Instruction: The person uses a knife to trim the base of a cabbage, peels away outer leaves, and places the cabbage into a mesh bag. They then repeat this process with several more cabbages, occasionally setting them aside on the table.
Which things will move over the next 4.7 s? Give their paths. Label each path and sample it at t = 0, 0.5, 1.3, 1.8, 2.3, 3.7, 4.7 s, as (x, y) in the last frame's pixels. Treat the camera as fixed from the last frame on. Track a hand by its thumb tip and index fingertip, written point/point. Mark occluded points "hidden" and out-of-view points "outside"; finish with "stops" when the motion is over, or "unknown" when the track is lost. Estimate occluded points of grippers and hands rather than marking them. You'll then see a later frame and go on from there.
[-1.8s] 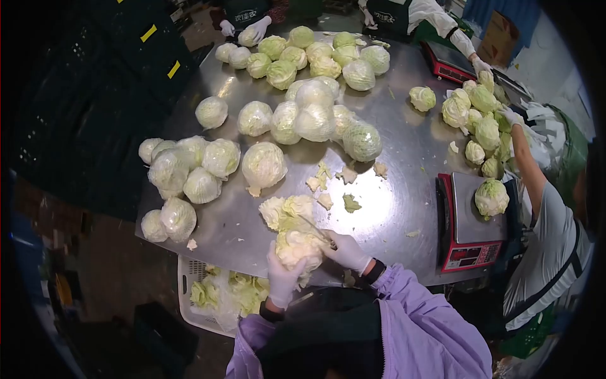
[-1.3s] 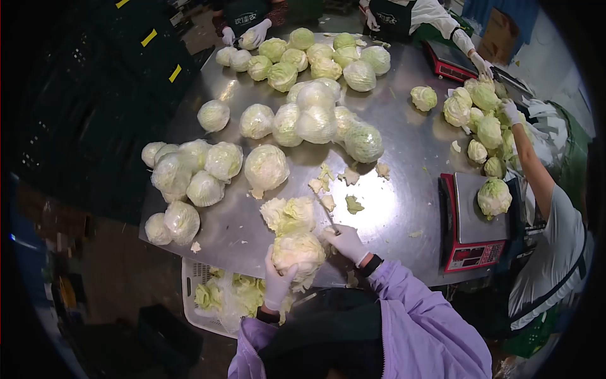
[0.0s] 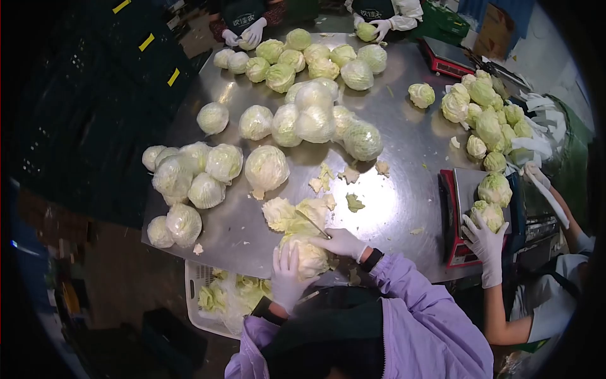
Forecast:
curved knife: (315, 226) (334, 212) (332, 212) (330, 212) (315, 229) (308, 222) (310, 214)
pale green cabbage: (304, 256) (300, 253) (290, 251) (271, 252) (273, 247) (288, 256) (281, 257)
large green cabbage leaf: hidden hidden hidden hidden (302, 268) (371, 172) (371, 172)
left hand: (316, 276)/(294, 247) (310, 274)/(285, 244) (301, 272)/(266, 244) (252, 267)/(257, 251) (245, 257)/(262, 243) (260, 263)/(283, 236) (248, 268)/(274, 241)
right hand: (315, 240)/(322, 240) (327, 234)/(328, 234) (303, 256)/(309, 229) (325, 242)/(325, 221) (319, 259)/(322, 255) (306, 254)/(305, 223) (305, 253)/(307, 242)

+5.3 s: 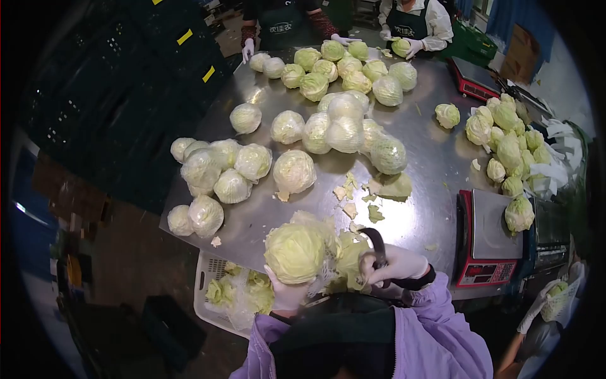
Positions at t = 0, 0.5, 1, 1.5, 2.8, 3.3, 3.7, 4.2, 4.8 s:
curved knife: (377, 245) (339, 232) (340, 248) (349, 224) (374, 223) (378, 213) (381, 206) (384, 199) (382, 214)
pale green cabbage: (294, 252) (300, 259) (291, 274) (307, 266) (349, 235) (435, 195) (465, 137) stops
bunch of loose cabbage leaves: (336, 249) (336, 249) (336, 249) (336, 249) hidden (340, 237) (333, 234) (244, 290) (254, 278)
left hand: (263, 265)/(289, 244) (260, 271)/(287, 243) (275, 271)/(281, 253) (267, 266)/(294, 244) (286, 266)/(304, 235) (382, 278)/(391, 251) (354, 264)/(355, 242) (225, 291)/(210, 281) (301, 173)/(286, 147)
right hand: (360, 273)/(364, 274) (328, 272)/(327, 262) (332, 272)/(331, 251) (336, 252)/(335, 242) (383, 232)/(355, 229) (450, 209)/(427, 202) (406, 232)/(414, 215) (384, 213)/(388, 199) (367, 231)/(361, 230)

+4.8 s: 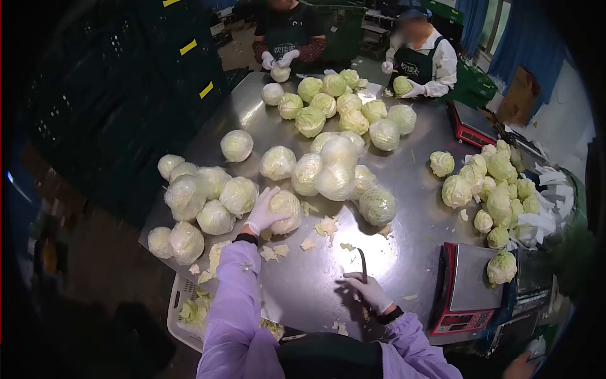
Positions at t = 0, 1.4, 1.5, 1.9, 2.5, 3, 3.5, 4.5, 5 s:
curved knife: (364, 267) (335, 310) (330, 309) (333, 307) (333, 285) (336, 296) (318, 305) (323, 287) (348, 287)
pale green cabbage: (282, 211) (308, 308) (309, 308) (309, 306) (302, 305) (307, 312) (297, 320) (304, 321) (332, 317)
plastic wrap with white foam net: (282, 211) (313, 306) (315, 306) (316, 303) (308, 305) (311, 314) (299, 319) (315, 307) (218, 283)
left hand: (287, 216)/(275, 188) (319, 317)/(299, 287) (322, 314)/(302, 286) (322, 310)/(302, 283) (306, 324)/(292, 291) (309, 320)/(303, 300) (280, 300)/(285, 303) (289, 291)/(295, 291) (190, 283)/(202, 275)
right hand: (347, 282)/(341, 280) (337, 329)/(340, 316) (338, 327)/(341, 315) (341, 321)/(345, 317) (328, 295)/(324, 292) (323, 301)/(329, 297) (305, 317)/(311, 294) (315, 296)/(313, 292) (344, 303)/(343, 293)

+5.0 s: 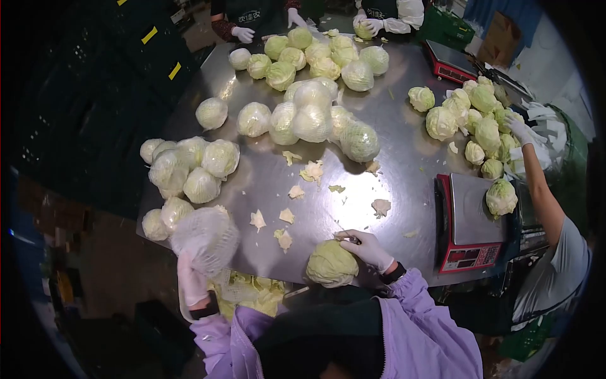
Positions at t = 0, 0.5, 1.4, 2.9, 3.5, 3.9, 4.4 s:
curved knife: (342, 228) (370, 233) (335, 207) (293, 251) (323, 230) (282, 259) (300, 224)
pale green cabbage: (332, 263) (347, 262) (295, 256) (284, 257) (266, 264) (290, 266) (293, 253)
plastic wrap with white foam net: (205, 241) (183, 324) hidden hidden hidden hidden hidden
left hand: (182, 251)/(193, 241) (321, 271)/(322, 264) (285, 268)/(268, 262) (304, 270)/(270, 248) (267, 282)/(247, 261) (301, 287)/(281, 252) (300, 265)/(279, 242)
right hand: (341, 246)/(338, 235) (366, 252)/(360, 249) (330, 220)/(325, 219) (302, 262)/(305, 244) (323, 248)/(325, 245) (296, 261)/(294, 237) (297, 238)/(299, 225)

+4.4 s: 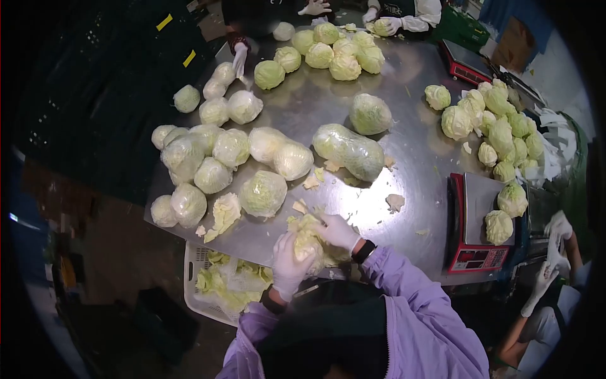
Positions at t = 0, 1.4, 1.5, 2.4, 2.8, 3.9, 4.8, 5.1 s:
curved knife: (314, 215) (337, 227) (341, 221) (346, 224) (362, 214) (345, 230) (343, 223) (361, 215)
pale green cabbage: (306, 244) (303, 248) (310, 243) (337, 233) (346, 234) (335, 232) (335, 232) (334, 227)
left hand: (313, 257)/(293, 233) (265, 232)/(295, 211) (276, 246)/(303, 213) (351, 251)/(329, 219) (359, 249)/(340, 219) (346, 248)/(319, 228) (349, 243)/(323, 225) (343, 241)/(315, 223)
right hand: (311, 229)/(313, 216) (334, 257)/(326, 241) (333, 251)/(327, 234) (355, 240)/(361, 222) (365, 224)/(365, 219) (353, 243)/(360, 226) (349, 235)/(358, 220) (358, 229)/(358, 220)

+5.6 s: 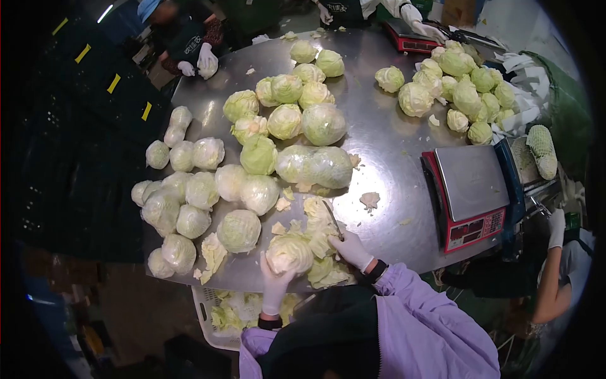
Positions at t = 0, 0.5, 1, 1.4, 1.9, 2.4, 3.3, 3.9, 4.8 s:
curved knife: (334, 221) (325, 242) (333, 215) (292, 238) (311, 239) (379, 181) (450, 109) (396, 124) (264, 171)
pale green cabbage: (290, 255) (283, 264) (272, 272) (283, 274) (288, 270) (347, 209) (440, 107) (436, 126) (436, 126)
plastic-wrapped two-cabbage pack: (314, 166) (314, 166) (314, 166) (314, 166) (314, 166) (314, 166) (314, 166) (314, 166) (250, 200)
bunch of loose cabbage leaves: (324, 244) (324, 244) (324, 244) (324, 244) (324, 244) (324, 244) (310, 230) (229, 307) (208, 315)
left hand: (292, 269)/(268, 253) (256, 275)/(268, 251) (275, 262)/(279, 243) (243, 270)/(267, 247) (290, 268)/(297, 244) (295, 218)/(315, 207) (359, 275)/(369, 242) (252, 313)/(235, 302) (224, 211)/(224, 195)
right hand: (329, 239)/(328, 233) (315, 254)/(317, 234) (329, 232)/(332, 225) (300, 254)/(304, 246) (307, 246)/(307, 237) (385, 206)/(356, 198) (436, 103)/(435, 100) (280, 234)/(274, 223) (253, 202)/(255, 174)

